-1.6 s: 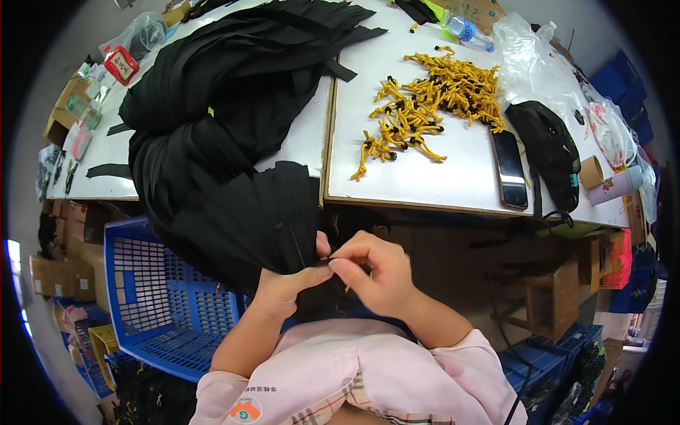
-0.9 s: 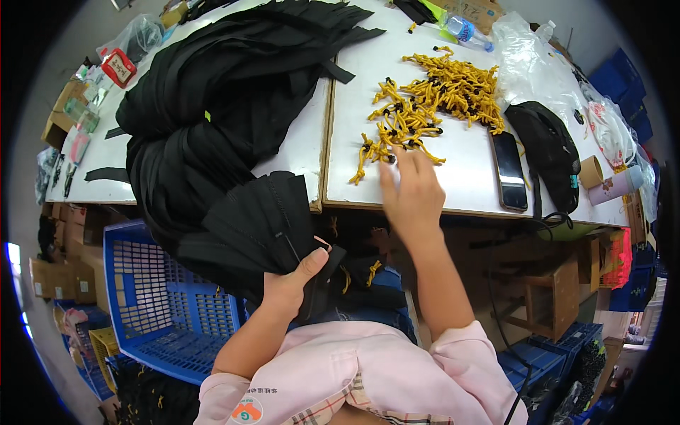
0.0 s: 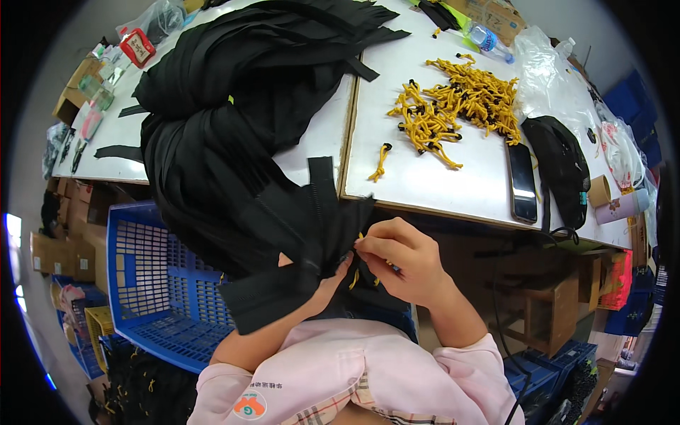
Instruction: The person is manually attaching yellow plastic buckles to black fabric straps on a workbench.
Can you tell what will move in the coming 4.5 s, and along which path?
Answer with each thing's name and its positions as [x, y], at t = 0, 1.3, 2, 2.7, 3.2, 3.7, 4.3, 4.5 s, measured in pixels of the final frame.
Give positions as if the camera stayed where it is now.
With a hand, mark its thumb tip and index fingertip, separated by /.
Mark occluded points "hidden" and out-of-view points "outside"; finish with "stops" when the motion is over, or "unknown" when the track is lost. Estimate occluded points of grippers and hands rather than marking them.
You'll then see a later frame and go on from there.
yellow cord zipper pull: [361, 238] [346, 238] [349, 243] hidden hidden hidden hidden hidden
yellow cord zipper pull: [413, 141] [413, 141] [413, 141] [413, 141] [413, 141] [420, 150] [354, 230] [340, 221]
left hand: [350, 255]/[348, 241] [337, 255]/[342, 238] [335, 250]/[338, 243] [341, 271]/[340, 247] [335, 272]/[342, 263] [347, 244]/[343, 232] [347, 254]/[347, 241] [343, 249]/[341, 233]
right hand: [371, 253]/[363, 244] [348, 262]/[357, 266] [351, 259]/[351, 255] [346, 258]/[348, 246] [352, 254]/[352, 262] [419, 161]/[425, 153] [359, 253]/[357, 243] [353, 247]/[352, 236]

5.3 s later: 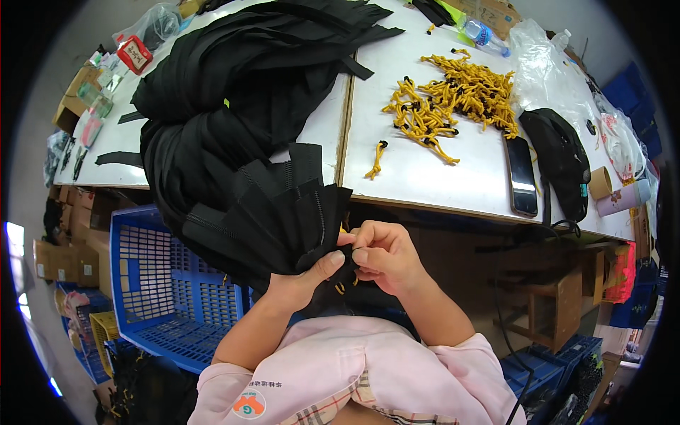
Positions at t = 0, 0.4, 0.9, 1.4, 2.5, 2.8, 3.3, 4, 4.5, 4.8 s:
yellow cord zipper pull: [445, 155] [445, 155] [445, 155] [445, 155] [445, 155] [433, 144] [407, 165] [339, 219] [346, 228] [350, 233]
left hand: [345, 258]/[344, 239] [344, 257]/[346, 241] [327, 237]/[327, 242] [318, 223]/[337, 230] [347, 256]/[345, 251] [341, 240]/[339, 236] [346, 242]/[343, 230] [340, 242]/[334, 223] [336, 247]/[339, 229] [337, 257]/[338, 236]
right hand: [356, 256]/[362, 255] [353, 255]/[357, 266] [339, 293]/[351, 285] [331, 280]/[331, 273] [358, 233]/[358, 239] [417, 148]/[432, 145] [414, 177]/[407, 169] [349, 244]/[349, 237] [348, 246]/[351, 249] [355, 252]/[355, 260]

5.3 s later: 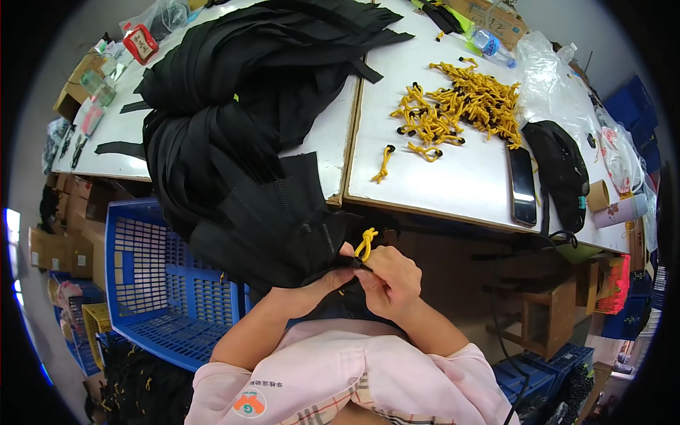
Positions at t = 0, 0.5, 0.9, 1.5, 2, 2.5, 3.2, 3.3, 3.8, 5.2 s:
bundle of black zipper straps: [240, 135] [243, 136] [243, 135] [253, 130] [252, 130] [254, 129] [251, 129] [247, 132] stops
yellow cord zipper pull: hidden hidden hidden hidden hidden hidden [460, 151] [428, 177] [366, 219] [359, 232]
left hand: [347, 268]/[348, 256] [351, 272]/[352, 253] [350, 270]/[352, 256] [326, 251]/[322, 246] [339, 267]/[339, 242] [362, 266]/[359, 255] [362, 248]/[354, 236] [359, 246]/[352, 236] [358, 262]/[361, 252] [349, 254]/[353, 234]
right hand: [356, 268]/[361, 260] [357, 267]/[362, 257] [360, 267]/[365, 257] [336, 301]/[337, 287] [364, 260]/[367, 253] [368, 251]/[364, 260] [454, 167]/[458, 164] [422, 196]/[431, 188] [371, 255]/[379, 246] [362, 256]/[363, 259]

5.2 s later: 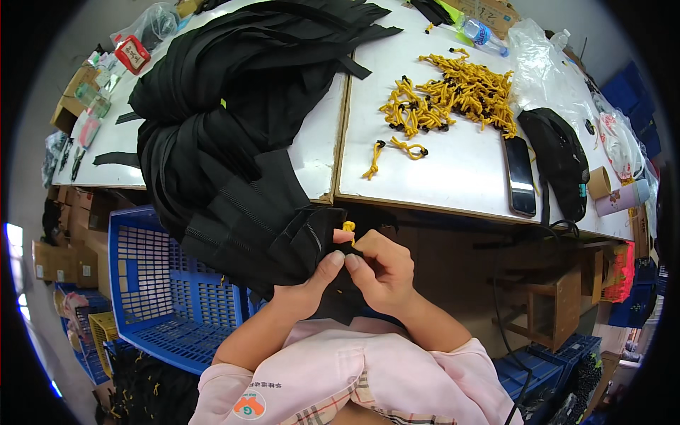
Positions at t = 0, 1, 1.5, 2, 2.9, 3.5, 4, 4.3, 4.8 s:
yellow cord zipper pull: hidden hidden hidden hidden hidden [410, 119] [379, 178] [351, 226] [339, 224]
yellow cord zipper pull: [409, 149] [409, 149] [409, 149] [409, 149] [409, 149] [414, 174] stops
left hand: [339, 253]/[343, 233] [340, 255]/[338, 248] [326, 245]/[334, 238] [353, 263]/[353, 250] [328, 241]/[329, 235] [343, 246]/[337, 228] [336, 241]/[321, 218] [343, 251]/[336, 227] [336, 251]/[329, 230]
right hand: [354, 255]/[355, 257] [345, 266]/[346, 239] [357, 254]/[365, 246] [347, 250]/[366, 250] [365, 190]/[359, 180] [411, 122]/[409, 118] [390, 169]/[385, 160] [351, 241]/[354, 233] [349, 251]/[349, 245]

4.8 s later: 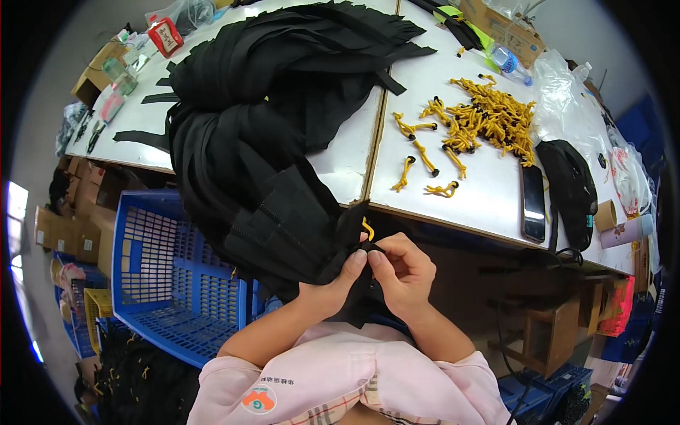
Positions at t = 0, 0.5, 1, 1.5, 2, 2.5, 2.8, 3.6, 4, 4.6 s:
bundle of black zipper straps: [263, 133] [265, 133] [260, 134] [265, 134] [269, 134] [275, 135] [277, 135] [270, 135] stops
yellow cord zipper pull: [368, 229] [378, 241] [380, 242] [381, 244] hidden hidden hidden hidden hidden hidden
yellow cord zipper pull: [425, 158] [425, 158] [425, 158] [425, 158] [425, 158] [425, 158] [425, 158] [405, 159] [368, 212] [376, 235]
left hand: [363, 255]/[358, 235] [366, 255]/[364, 232] [370, 252]/[371, 231] [367, 259]/[370, 244] [353, 245]/[353, 240] [367, 270]/[366, 253] [372, 269]/[363, 255] [365, 246]/[356, 228] [370, 253]/[368, 236] [364, 259]/[366, 237]
right hand: [374, 257]/[375, 251] [379, 255]/[387, 258] [377, 256]/[380, 257] [373, 258]/[374, 255] [358, 318]/[361, 304] [364, 260]/[365, 252] [380, 261]/[377, 269] [412, 199]/[414, 189] [385, 253]/[383, 244] [380, 260]/[385, 262]

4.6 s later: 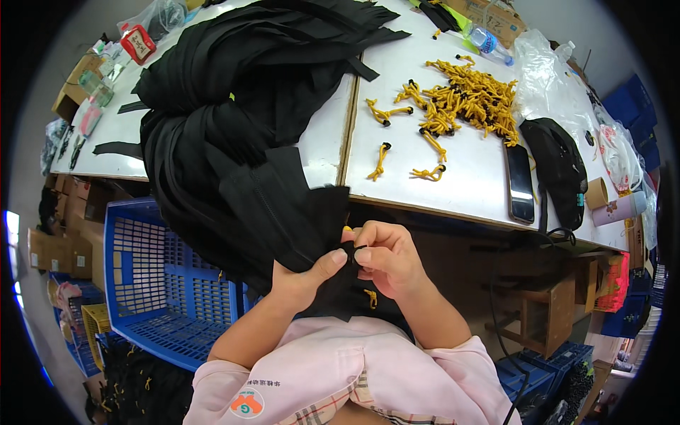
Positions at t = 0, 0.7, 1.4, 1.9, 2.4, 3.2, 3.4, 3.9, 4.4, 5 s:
yellow cord zipper pull: [435, 145] [435, 145] [435, 145] [435, 145] [435, 145] [425, 129] [428, 134] [345, 207] [348, 235] [343, 224]
yellow cord zipper pull: [429, 173] [429, 173] [429, 173] [429, 173] [429, 173] [435, 184] [436, 186] [438, 179] stops
left hand: [341, 254]/[342, 231] [353, 262]/[356, 244] [349, 266]/[344, 264] [359, 275]/[358, 256] [342, 253]/[335, 245] [331, 229]/[326, 222] [342, 230]/[334, 220] [344, 240]/[340, 225] [336, 248]/[335, 227] [338, 249]/[340, 229]
right hand: [358, 254]/[364, 256] [362, 251]/[356, 255] [349, 284]/[353, 269] [345, 268]/[352, 258] [356, 256]/[356, 257] [399, 142]/[410, 137] [424, 132]/[434, 131] [353, 234]/[350, 221] [357, 248]/[358, 248] [353, 249]/[356, 253]

